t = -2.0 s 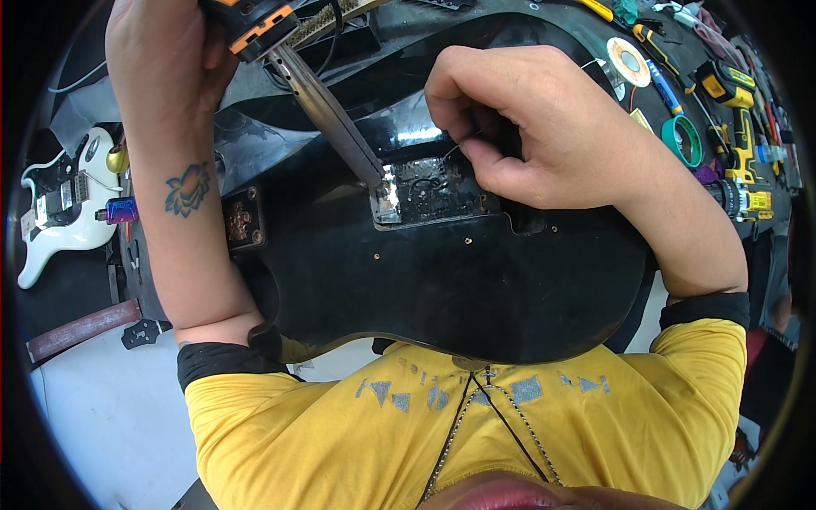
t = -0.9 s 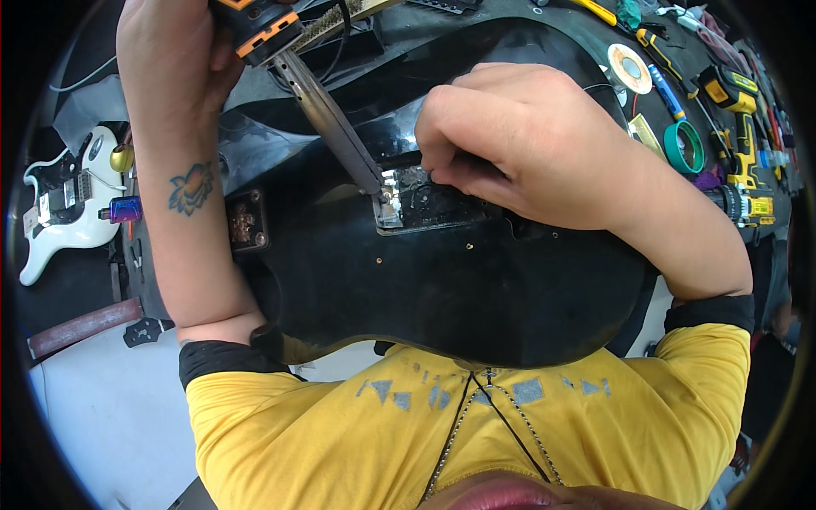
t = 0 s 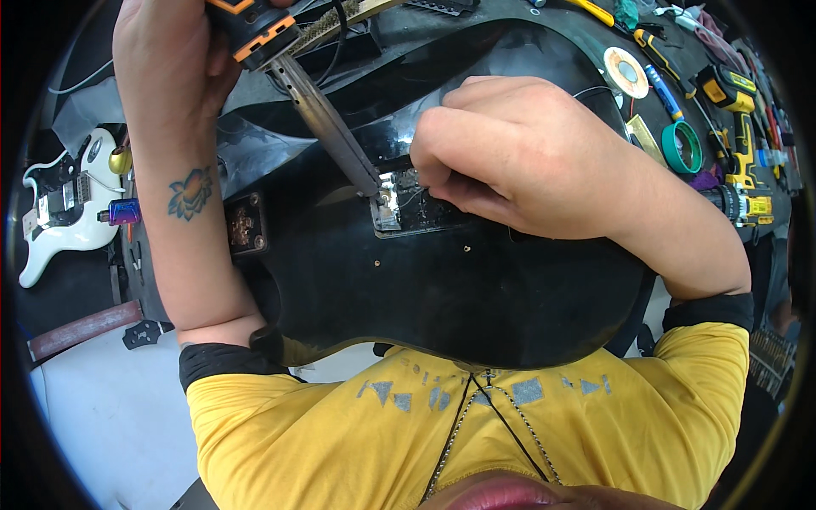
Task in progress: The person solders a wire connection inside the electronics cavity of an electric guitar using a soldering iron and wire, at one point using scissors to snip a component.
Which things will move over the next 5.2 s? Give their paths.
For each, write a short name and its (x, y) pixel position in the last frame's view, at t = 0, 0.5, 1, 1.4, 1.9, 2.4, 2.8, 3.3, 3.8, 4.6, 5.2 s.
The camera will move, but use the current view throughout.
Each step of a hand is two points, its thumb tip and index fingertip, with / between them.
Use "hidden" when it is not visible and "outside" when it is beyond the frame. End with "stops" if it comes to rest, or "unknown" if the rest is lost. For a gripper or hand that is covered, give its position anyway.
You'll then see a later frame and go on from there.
orange and black soldering iron: (284, 66) (290, 63) (294, 63) (292, 63) (271, 72) (288, 66) (293, 65) (289, 70) (284, 70) (301, 60) (311, 56)
white spool of solder wire: (625, 73) (626, 72) (629, 72) (631, 71) (634, 70) (652, 90) stops
black-handled scissors: hidden hidden hidden hidden hidden hidden hidden (763, 232) (762, 236) hidden (463, 173)

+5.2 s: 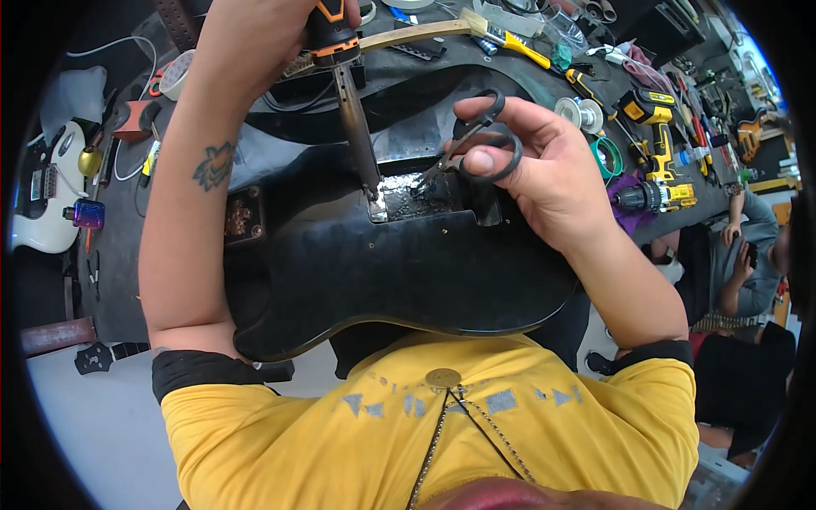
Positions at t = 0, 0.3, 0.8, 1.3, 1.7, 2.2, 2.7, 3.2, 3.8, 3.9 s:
black-handled scissors: (464, 147) (500, 162) (447, 184) (395, 187) (379, 189) (386, 178) (389, 176) (394, 178) (403, 177) (404, 178)
right hand: (469, 159)/(460, 113) (495, 206)/(503, 117) (469, 216)/(463, 142) (457, 208)/(447, 147) (455, 210)/(442, 154) (465, 197)/(451, 150) (467, 189)/(453, 141) (464, 192)/(451, 145) stops

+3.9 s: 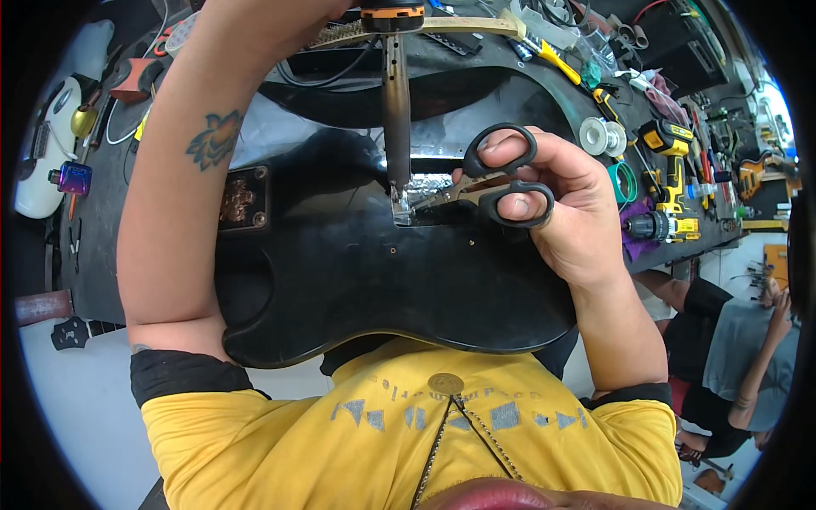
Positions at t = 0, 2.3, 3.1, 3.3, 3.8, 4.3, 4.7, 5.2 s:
orange and black soldering iron: (394, 54) (393, 54) (403, 49) (389, 51) (374, 44) (395, 45) (373, 40) (376, 37)
black-handled scissors: (474, 187) (481, 177) (525, 115) (518, 113) (553, 118) stops
right hand: (502, 206)/(495, 156) (505, 194)/(501, 138) (557, 115)/(548, 70) (543, 107)/(502, 71) (630, 117)/(542, 64) (643, 124)/(550, 62) (659, 120)/(558, 59) (654, 117)/(555, 61)

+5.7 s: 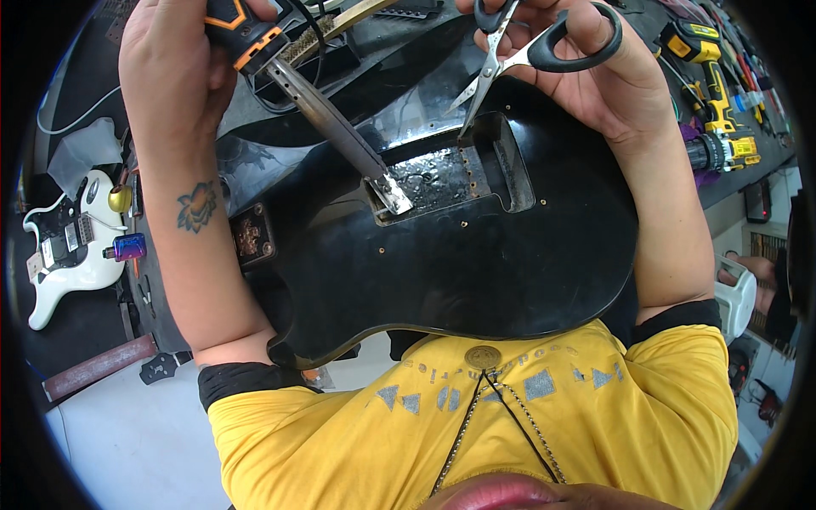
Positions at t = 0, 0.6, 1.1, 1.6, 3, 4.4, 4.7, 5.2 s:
orange and black soldering iron: (277, 70) (280, 76) (271, 75) (279, 72) (311, 81) (308, 84) (304, 88) (306, 79)
black-handled scissors: (501, 57) (497, 62) (494, 63) (492, 63) (450, 125) (444, 132) (480, 79) (504, 45)
right hand: (639, 6)/outside (620, 10)/outside (618, 12)/outside (577, 17)/outside (511, 141)/(461, 69) (520, 158)/(458, 74) (547, 61)/(479, 20) (598, 5)/outside

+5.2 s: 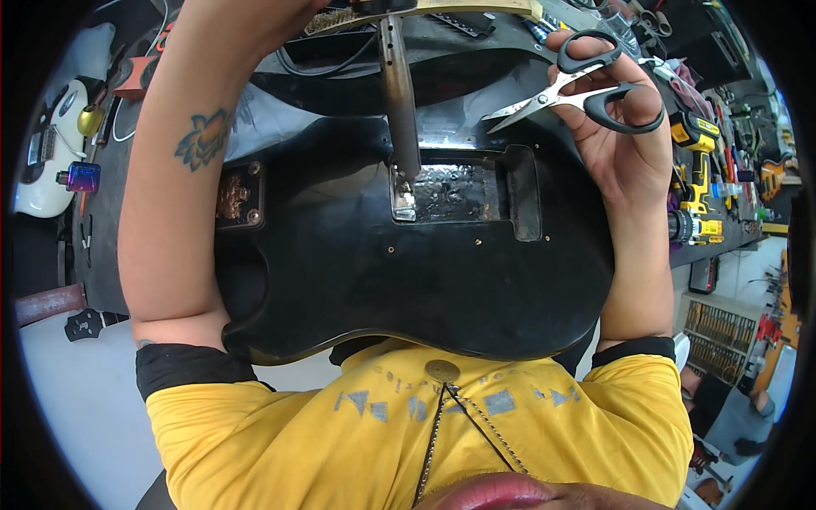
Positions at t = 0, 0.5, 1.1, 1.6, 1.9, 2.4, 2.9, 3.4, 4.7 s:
orange and black soldering iron: (391, 45) (380, 38) (396, 41) (366, 21) (374, 14) (406, 2) (413, 9) (415, 1) (424, 9)
black-handled scissors: (561, 93) (558, 96) (560, 101) (533, 117) (494, 153) (486, 174) (496, 210) (477, 228) (479, 221)
silver metal spring claw: (403, 196) (406, 192) (415, 191) (416, 191) (409, 192) (421, 189) (414, 191) (419, 191) (431, 192)
right hand: (659, 99)/(569, 44) (658, 102)/(563, 43) (650, 106)/(565, 43) (611, 133)/(533, 53) (551, 206)/(496, 104) (542, 241)/(501, 148) (515, 283)/(491, 195) (480, 277)/(480, 218) (471, 290)/(476, 198)

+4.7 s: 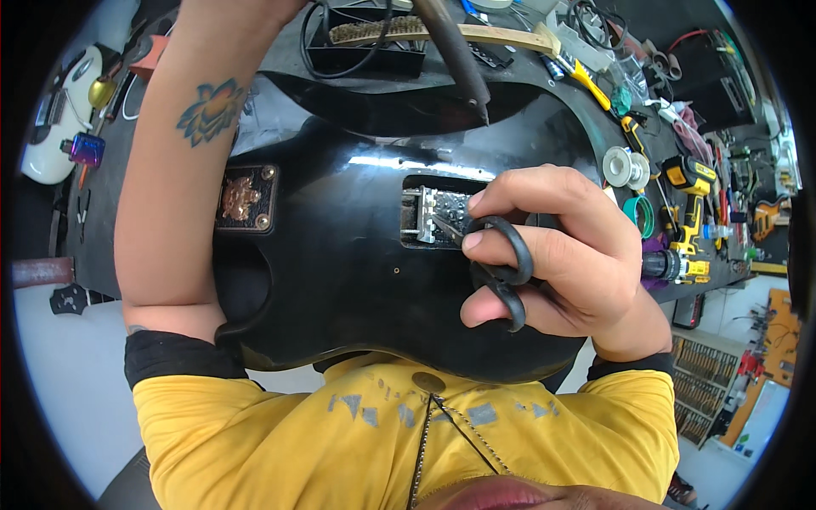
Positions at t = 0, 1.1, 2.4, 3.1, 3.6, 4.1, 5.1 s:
orange and black soldering iron: (446, 36) (398, 54) (379, 44) (406, 68) (349, 30) outside outside
black-handled scissors: (479, 258) (480, 273) (491, 258) (497, 255) (493, 257) hidden (517, 250)
silver metal spring claw: (426, 214) (424, 224) (439, 222) (461, 224) (455, 230) hidden (488, 224)
right hand: (466, 321)/(480, 235) (474, 331)/(477, 259) (485, 322)/(492, 236) (493, 314)/(499, 234) (491, 313)/(502, 233) unknown

